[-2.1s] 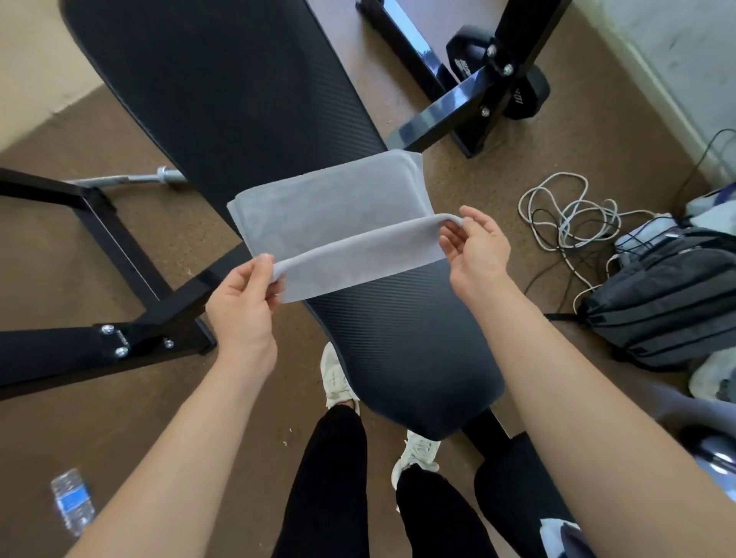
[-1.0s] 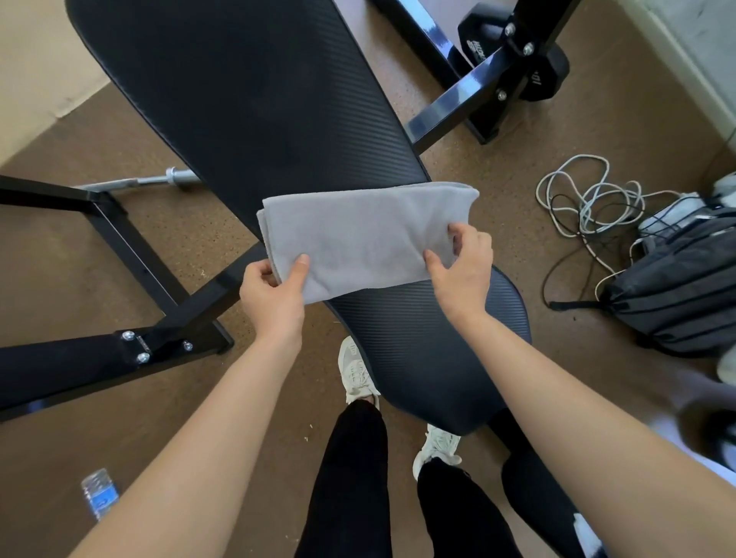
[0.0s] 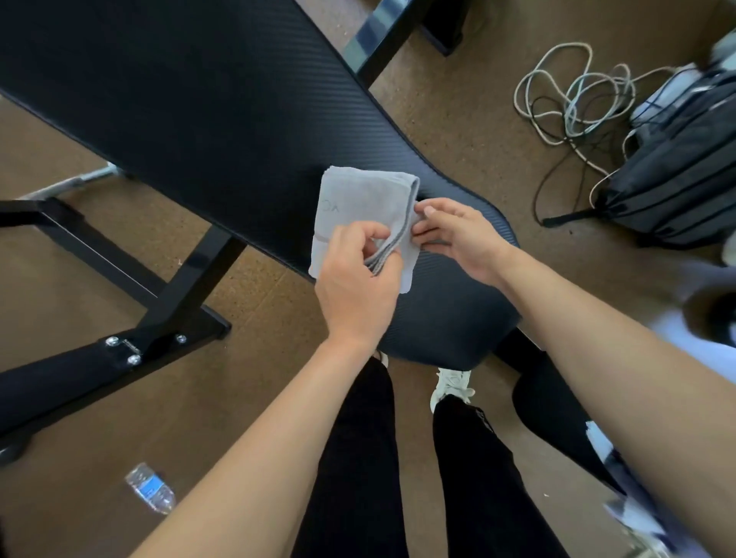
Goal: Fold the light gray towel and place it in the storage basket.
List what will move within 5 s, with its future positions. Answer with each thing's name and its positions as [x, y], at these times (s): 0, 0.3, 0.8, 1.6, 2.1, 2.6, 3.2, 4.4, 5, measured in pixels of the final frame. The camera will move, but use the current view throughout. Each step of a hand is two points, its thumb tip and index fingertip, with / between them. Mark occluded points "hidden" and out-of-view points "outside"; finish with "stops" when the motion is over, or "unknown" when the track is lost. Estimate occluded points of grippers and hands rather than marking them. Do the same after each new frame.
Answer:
light gray towel: [363, 219] [381, 227] [392, 236] [422, 296] [589, 373] outside outside [683, 485] [686, 483]
left hand: [388, 251]/[385, 237] [421, 261]/[418, 249] [371, 252]/[342, 216] [396, 271]/[373, 285] [550, 368]/[536, 337] outside outside [699, 493]/[716, 457] [701, 496]/[712, 451]
right hand: [423, 212]/[412, 213] [447, 184]/[409, 218] [414, 234]/[440, 185] [438, 296]/[429, 284] [598, 383]/[587, 348] outside outside [668, 486]/[672, 480] [671, 476]/[679, 476]

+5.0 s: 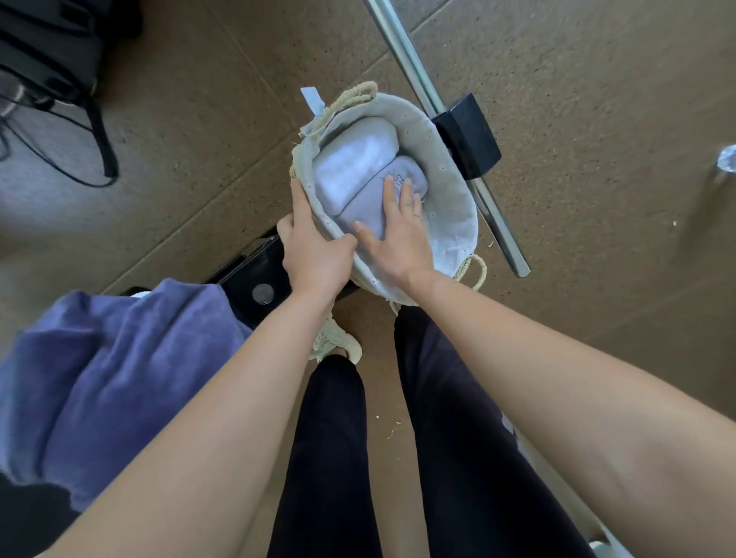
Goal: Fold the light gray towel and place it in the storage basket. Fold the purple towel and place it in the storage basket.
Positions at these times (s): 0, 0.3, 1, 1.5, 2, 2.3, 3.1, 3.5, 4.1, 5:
light gray towel: [379, 196] [377, 195] [383, 213] [383, 213] [383, 213] [383, 213] hidden hidden hidden hidden
purple towel: [115, 374] [115, 374] [115, 374] [156, 375] [63, 439] outside outside outside outside outside
left hand: [350, 230]/[292, 178] [357, 229]/[298, 180] [120, 488]/[93, 445] [13, 482]/outside outside outside outside outside outside outside
right hand: [356, 221]/[392, 178] [355, 219]/[392, 171] [222, 396]/[226, 377] [149, 503]/[117, 458] outside/[132, 489] outside outside outside outside outside

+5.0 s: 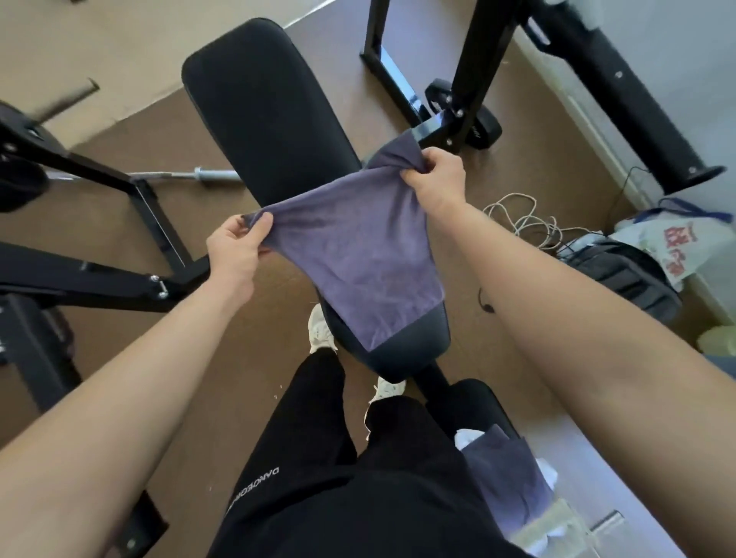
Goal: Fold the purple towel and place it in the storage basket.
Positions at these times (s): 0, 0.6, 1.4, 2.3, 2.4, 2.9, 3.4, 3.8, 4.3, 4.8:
purple towel: [362, 247] [325, 201] [316, 195] [331, 228] [332, 227] [316, 198] [315, 189] [315, 177] [311, 180] [307, 180]
left hand: [270, 217]/[267, 218] [209, 148]/[208, 145] [310, 277]/[312, 276] [357, 344]/[354, 346] [353, 344]/[346, 347] [314, 290]/[312, 279] [265, 202]/[272, 205] [231, 145]/[240, 146] [219, 139]/[214, 145] [298, 241]/[287, 246]
right hand: [403, 171]/[406, 172] [350, 89]/[347, 85] [397, 225]/[396, 222] [435, 297]/[439, 299] [439, 297]/[444, 298] [414, 244]/[413, 230] [376, 136]/[374, 140] [362, 97]/[358, 102] [342, 97]/[345, 104] [380, 189]/[380, 204]

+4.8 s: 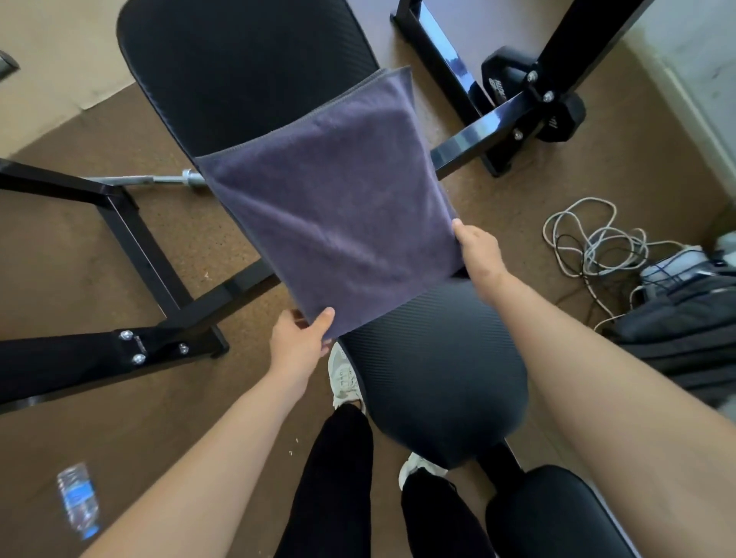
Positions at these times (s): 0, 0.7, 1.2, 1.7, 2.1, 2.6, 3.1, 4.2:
purple towel: [339, 207] [368, 288] [371, 260] [361, 250] [350, 251] [375, 292] [398, 305] [420, 338]
left hand: [328, 307]/[311, 311] [309, 388]/[302, 382] [274, 297]/[278, 290] [259, 238]/[259, 233] [306, 266]/[266, 269] [340, 260]/[335, 268] [395, 257]/[381, 250] [433, 379]/[433, 352]
right hand: [452, 221]/[454, 245] [470, 336]/[481, 343] [495, 261]/[493, 261] [467, 207]/[464, 203] [415, 262]/[427, 219] [401, 358]/[421, 305] [458, 363]/[449, 342] [476, 362]/[470, 353]

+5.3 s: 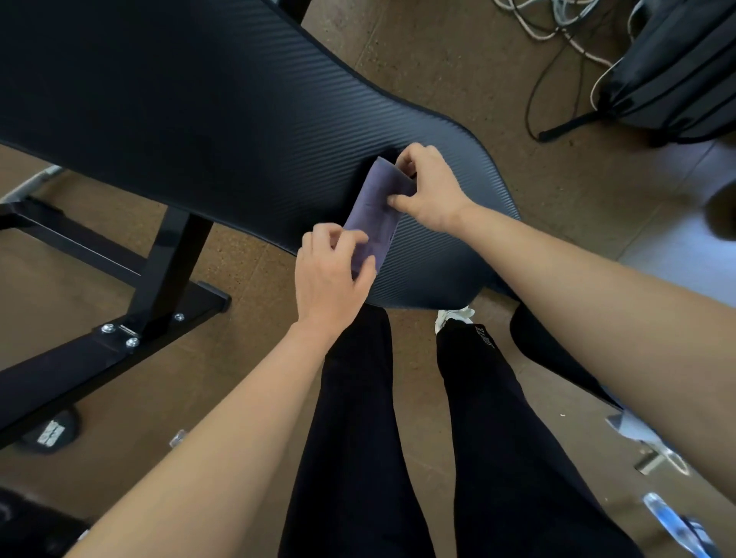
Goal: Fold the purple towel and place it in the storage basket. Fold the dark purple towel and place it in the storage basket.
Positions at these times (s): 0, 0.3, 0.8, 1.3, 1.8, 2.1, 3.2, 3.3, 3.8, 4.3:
purple towel: [375, 213] [386, 206] [524, 259] outside outside [697, 440] [682, 421] [685, 422] [695, 431] [695, 431]
dark purple towel: [683, 385] [683, 385] [683, 385] [683, 385] [683, 385] [683, 385] [683, 385] [683, 385] [683, 385] [683, 401]
left hand: [367, 258]/[357, 236] [395, 241]/[362, 207] [534, 281]/[513, 254] outside outside outside [727, 390]/[720, 364] outside/[730, 367] outside outside
right hand: [390, 203]/[399, 177] [388, 206]/[410, 208] [540, 251]/[505, 250] outside outside [697, 451]/[705, 434] [665, 416]/[667, 431] [675, 420]/[669, 428] [732, 437]/outside [732, 435]/outside

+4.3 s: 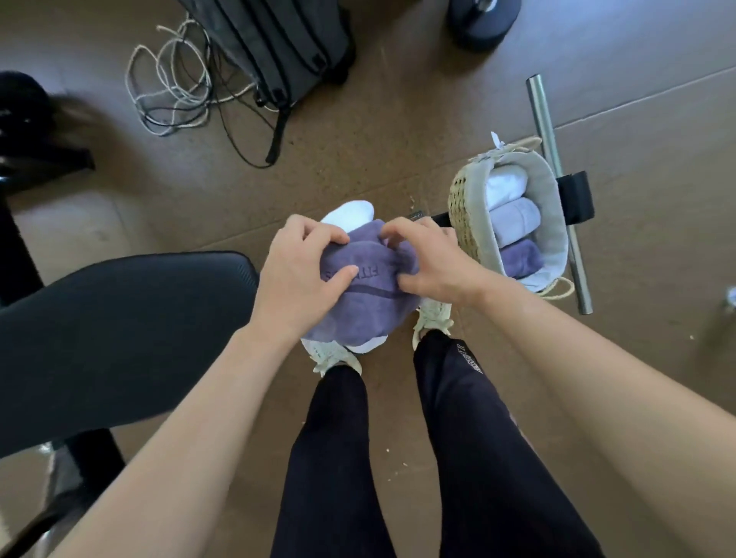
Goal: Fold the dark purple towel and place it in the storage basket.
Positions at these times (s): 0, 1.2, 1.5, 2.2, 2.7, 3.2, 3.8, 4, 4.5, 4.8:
dark purple towel: [362, 288] [42, 346] outside outside outside outside outside outside outside outside
left hand: [348, 272]/[341, 242] outside/[10, 412] outside outside outside outside [5, 477]/[21, 474] [88, 417]/[84, 419] [188, 359]/[173, 339] [199, 389]/[189, 377]
right hand: [405, 281]/[387, 250] [49, 309]/[57, 320] [51, 313]/[56, 312] outside outside outside outside [69, 288]/[75, 277] [149, 259]/[154, 249] [160, 260]/[156, 262]

